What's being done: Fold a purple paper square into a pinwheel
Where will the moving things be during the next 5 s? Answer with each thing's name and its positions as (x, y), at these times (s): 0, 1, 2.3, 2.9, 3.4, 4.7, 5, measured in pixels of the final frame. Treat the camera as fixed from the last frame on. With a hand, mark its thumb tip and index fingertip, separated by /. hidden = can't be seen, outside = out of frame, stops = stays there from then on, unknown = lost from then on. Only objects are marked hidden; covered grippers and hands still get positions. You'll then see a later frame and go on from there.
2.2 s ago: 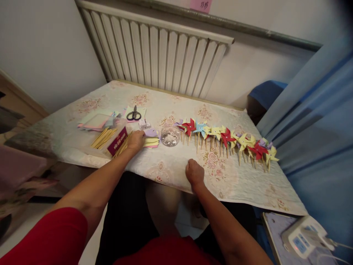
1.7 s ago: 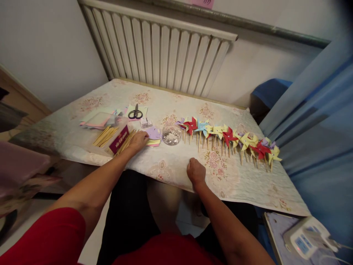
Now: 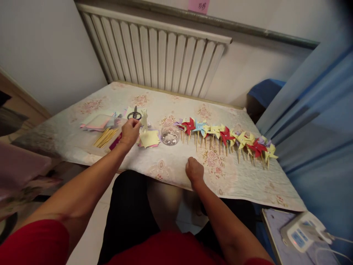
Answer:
purple paper square: (142, 119) (187, 167) (184, 169) stops
left hand: (140, 124)/(140, 125) (177, 170)/(178, 171) (182, 169)/(182, 159) (182, 169)/(183, 160) (182, 170)/(184, 161) (183, 170)/(184, 161) (181, 170)/(180, 159)
right hand: (189, 162)/(190, 163) (200, 170)/(199, 170) (202, 167)/(197, 163) (192, 176)/(185, 167) (188, 170)/(182, 162) (178, 166)/(182, 155) (180, 165)/(182, 156)

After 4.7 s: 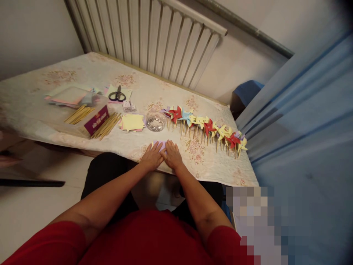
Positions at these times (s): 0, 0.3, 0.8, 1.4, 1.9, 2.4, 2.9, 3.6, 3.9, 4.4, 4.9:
left hand: (164, 156)/(166, 148) (163, 156)/(163, 146) (159, 154)/(162, 146) (159, 154)/(162, 146) (159, 154)/(161, 146) (155, 152)/(155, 143) (163, 141)/(165, 133) (163, 144)/(164, 138) (163, 145)/(163, 138) (163, 148)/(163, 140) (162, 149)/(162, 141)
right hand: (160, 152)/(165, 143) (163, 151)/(165, 143) (165, 153)/(166, 144) (174, 148)/(172, 142) (161, 148)/(161, 141) (160, 149)/(161, 141) (160, 150)/(161, 140) (162, 151)/(162, 142) (162, 149)/(161, 141) (162, 152)/(163, 143) (161, 155)/(165, 145)

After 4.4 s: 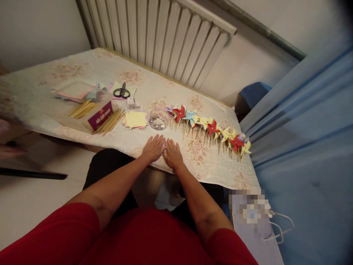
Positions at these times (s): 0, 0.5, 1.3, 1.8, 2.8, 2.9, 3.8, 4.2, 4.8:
left hand: (165, 147)/(166, 139) (164, 148)/(164, 139) (164, 148)/(164, 139) (163, 148)/(164, 140) (151, 147)/(153, 140) (148, 145)/(149, 139) (143, 143)/(144, 141) stops
right hand: (163, 151)/(165, 141) (163, 154)/(167, 143) (166, 166)/(171, 155) (158, 154)/(162, 142) (169, 162)/(174, 151) (170, 164)/(175, 154) (162, 155)/(161, 151) (162, 156)/(161, 151) (167, 152)/(165, 153)

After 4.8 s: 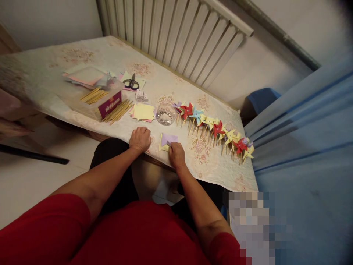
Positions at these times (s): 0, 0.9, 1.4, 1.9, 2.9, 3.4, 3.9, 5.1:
purple paper square: (169, 140) (192, 144) (192, 143) (194, 143) (177, 128) (179, 131) (183, 133) (188, 134)
left hand: (149, 136)/(149, 134) (153, 135)/(151, 137) (164, 134)/(163, 138) (172, 127)/(172, 130) (178, 130)/(181, 129) (180, 132)/(181, 132) (179, 124)/(179, 131) (178, 130)/(178, 127)
right hand: (172, 147)/(169, 148) (196, 147)/(193, 148) (198, 152)/(194, 151) (198, 152)/(194, 153) (182, 142)/(180, 134) (182, 133)/(183, 134) (184, 135)/(187, 135) (188, 134)/(191, 135)

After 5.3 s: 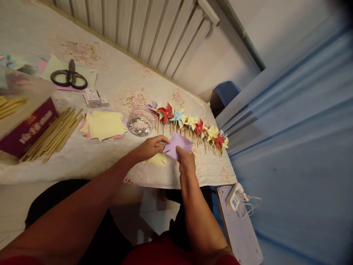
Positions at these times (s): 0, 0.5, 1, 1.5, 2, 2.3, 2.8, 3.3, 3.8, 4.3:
purple paper square: (178, 146) (176, 146) (174, 146) (172, 146) (170, 146) stops
right hand: (177, 146)/(179, 144) (174, 147)/(176, 144) (171, 148)/(173, 147) (168, 149)/(169, 147) unknown

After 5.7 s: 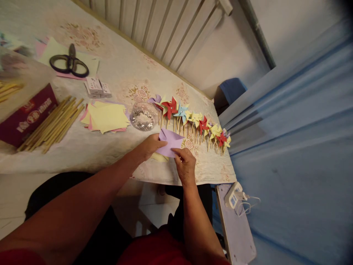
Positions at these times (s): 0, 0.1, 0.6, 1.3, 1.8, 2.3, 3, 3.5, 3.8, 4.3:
purple paper square: (169, 143) (169, 143) (171, 142) (171, 143) (170, 143) (170, 142) (173, 145) (172, 153) (172, 154) (172, 144)
left hand: (169, 145)/(169, 142) (169, 145)/(169, 142) (170, 147)/(171, 145) (171, 147)/(171, 145) (170, 147)/(172, 145) (170, 147)/(170, 144) (170, 149)/(171, 147) (169, 156)/(172, 155) (171, 155)/(171, 153) (174, 146)/(174, 143)
right hand: (175, 154)/(171, 150) (175, 154)/(170, 150) (172, 151)/(169, 151) (172, 148)/(172, 153) (173, 150)/(172, 153) (172, 148)/(171, 152) (187, 142)/(190, 138) (171, 154)/(172, 155) (172, 153)/(172, 155) (173, 143)/(173, 143)

